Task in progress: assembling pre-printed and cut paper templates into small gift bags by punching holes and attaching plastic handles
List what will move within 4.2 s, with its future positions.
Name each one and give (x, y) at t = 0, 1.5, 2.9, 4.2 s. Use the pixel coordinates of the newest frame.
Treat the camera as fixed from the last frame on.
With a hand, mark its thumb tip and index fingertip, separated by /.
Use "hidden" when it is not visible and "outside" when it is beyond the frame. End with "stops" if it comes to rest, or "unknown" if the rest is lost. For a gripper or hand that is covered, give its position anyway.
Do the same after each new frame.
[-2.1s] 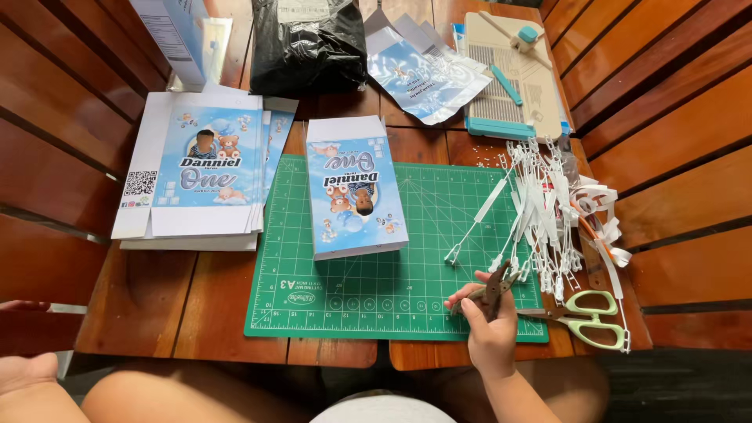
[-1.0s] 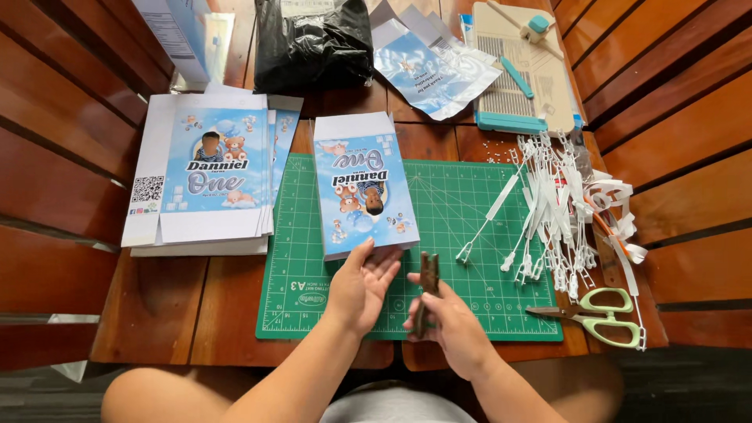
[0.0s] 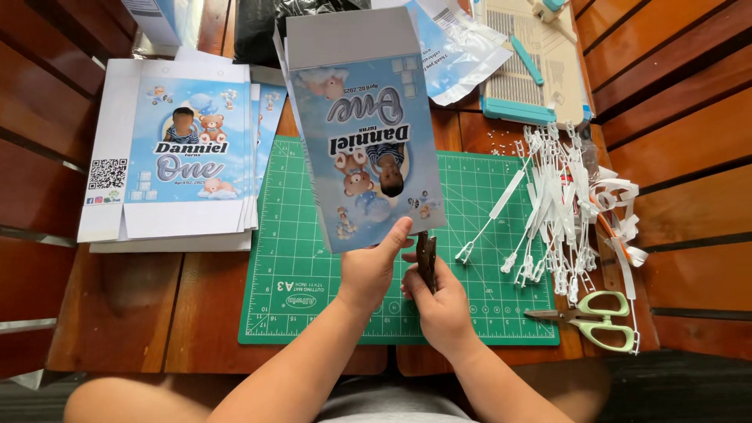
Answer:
blue printed paper gift bag: (364, 135) (378, 129) (367, 148) (338, 134)
left hand: (406, 222)/(399, 207) (407, 224)/(403, 210) (404, 225)/(398, 212) (389, 221)/(378, 202)

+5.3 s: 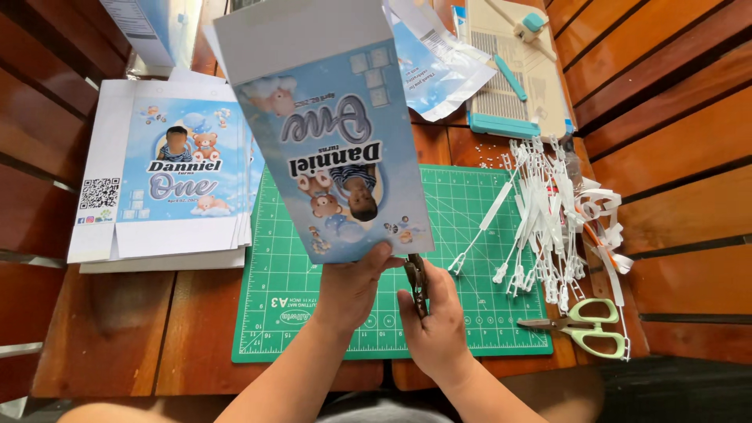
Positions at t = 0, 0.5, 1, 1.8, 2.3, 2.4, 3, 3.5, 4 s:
blue printed paper gift bag: (330, 139) (334, 138) (341, 139) (298, 129) (337, 140) (333, 131) (330, 140) (348, 130) (356, 133)
metal plier-style hole punch: (417, 283) (417, 286) (418, 287) (419, 279) (434, 250) (432, 248) (421, 256) stops
left hand: (385, 247)/(373, 212) (389, 251)/(370, 207) (397, 251)/(383, 224) (369, 223)/(345, 203) (391, 202)/(383, 201) (390, 201)/(378, 197) (381, 208)/(367, 192) (396, 217)/(391, 206) (402, 224)/(397, 218)
right hand: (404, 294)/(417, 259) (403, 295)/(417, 261) (404, 297)/(415, 263) (409, 295)/(397, 287) (432, 264)/(417, 229) (427, 271)/(415, 226) (408, 274)/(401, 244) (407, 268)/(403, 263) (408, 266)/(404, 262)

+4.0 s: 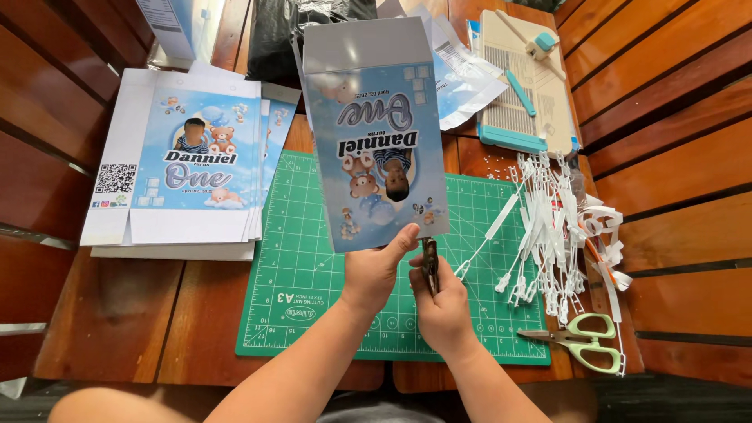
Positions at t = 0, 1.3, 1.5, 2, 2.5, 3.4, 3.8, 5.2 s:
blue printed paper gift bag: (375, 137) (354, 172) stops
metal plier-style hole punch: (430, 264) (415, 281) (415, 279) stops
left hand: (414, 229)/(408, 224) (397, 244)/(387, 232) stops
right hand: (416, 271)/(411, 267) (402, 296)/(398, 301) (402, 296)/(400, 302) (403, 293)/(402, 303) (403, 291)/(402, 303) (405, 293)/(403, 302) (406, 294)/(403, 299) (407, 292)/(411, 303)

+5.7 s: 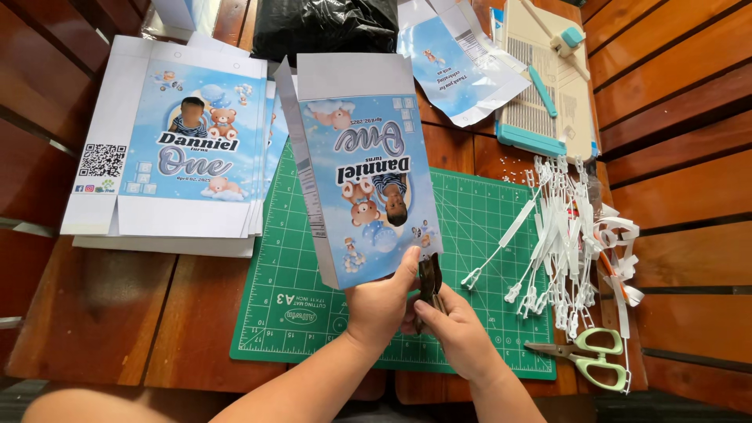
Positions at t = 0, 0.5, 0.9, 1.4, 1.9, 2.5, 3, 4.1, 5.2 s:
blue printed paper gift bag: (363, 168) (373, 171) (364, 170) (372, 169) (371, 168) (372, 168) (372, 168) (368, 171) (372, 190)
metal plier-style hole punch: (429, 284) (432, 283) (432, 282) (434, 282) (435, 282) (436, 281) (435, 281) (437, 281) (443, 245)
left hand: (413, 250)/(403, 237) (416, 257)/(402, 240) (413, 253)/(398, 242) (419, 257)/(407, 246) (419, 258)/(409, 253) (421, 259)/(409, 253) (420, 258)/(407, 246) (419, 259)/(407, 245) (415, 251)/(405, 253)
right hand: (418, 305)/(407, 297) (417, 300)/(412, 301) (418, 301)/(411, 300) (419, 300)/(412, 302) (423, 298)/(415, 302) (422, 298)/(416, 304) (422, 295)/(417, 306) (416, 303)/(420, 309) (416, 247)/(423, 249)

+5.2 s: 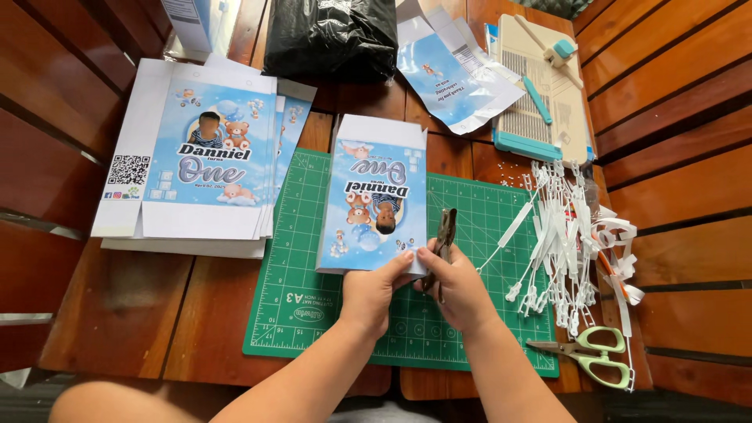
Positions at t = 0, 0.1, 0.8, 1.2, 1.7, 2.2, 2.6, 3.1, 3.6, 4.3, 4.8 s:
blue printed paper gift bag: (375, 194) (378, 195) (396, 178) (382, 143) (382, 114) (386, 110) (390, 107) (403, 110) (406, 116) (399, 117) (398, 117)
metal plier-style hole punch: (443, 244) (450, 242) (485, 240) (424, 268) (391, 248) (394, 244) (395, 247) (398, 250) (401, 253) stops
left hand: (416, 250)/(407, 252) (409, 252)/(412, 265) (379, 208)/(370, 195) (360, 186)/(359, 166) (364, 168)/(360, 145) (375, 163)/(356, 138) (379, 164)/(358, 134) (394, 175)/(369, 132) (388, 180)/(374, 147) (389, 179)/(368, 149) (391, 180)/(367, 148)
right hand: (417, 247)/(424, 249) (423, 245)/(431, 246) (458, 241)/(469, 227) (415, 292)/(408, 250) (378, 265)/(373, 258) (380, 263)/(375, 249) (383, 268)/(375, 246) (386, 269)/(377, 251) (387, 268)/(383, 259) (391, 273)/(383, 259) (395, 271)/(385, 260)

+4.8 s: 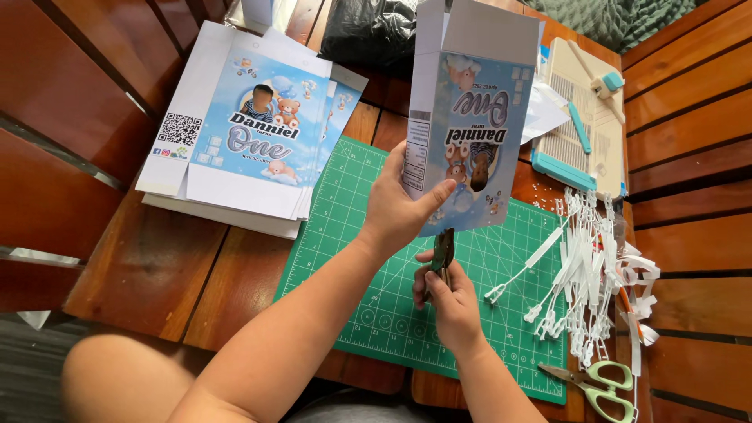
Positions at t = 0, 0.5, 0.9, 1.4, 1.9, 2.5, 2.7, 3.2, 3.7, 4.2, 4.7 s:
blue printed paper gift bag: (472, 122) (471, 122) (472, 123) (484, 119) (522, 112) (520, 112) (522, 114) (526, 118) (531, 121) (536, 123) (537, 124)
left hand: (454, 183)/(431, 147) (453, 184)/(430, 147) (454, 185)/(430, 147) (448, 172)/(432, 131) (455, 168)/(442, 122) (463, 163)/(442, 117) (464, 166)/(442, 119) (464, 170)/(440, 122) (466, 173)/(441, 122) stops
right hand: (430, 274)/(419, 262) (430, 274)/(419, 263) (431, 275)/(421, 266) (430, 269)/(424, 257) (424, 259)/(425, 247) (424, 252)/(421, 248) (422, 253)/(421, 247) (423, 255)/(421, 249) (423, 259)/(423, 255) stops

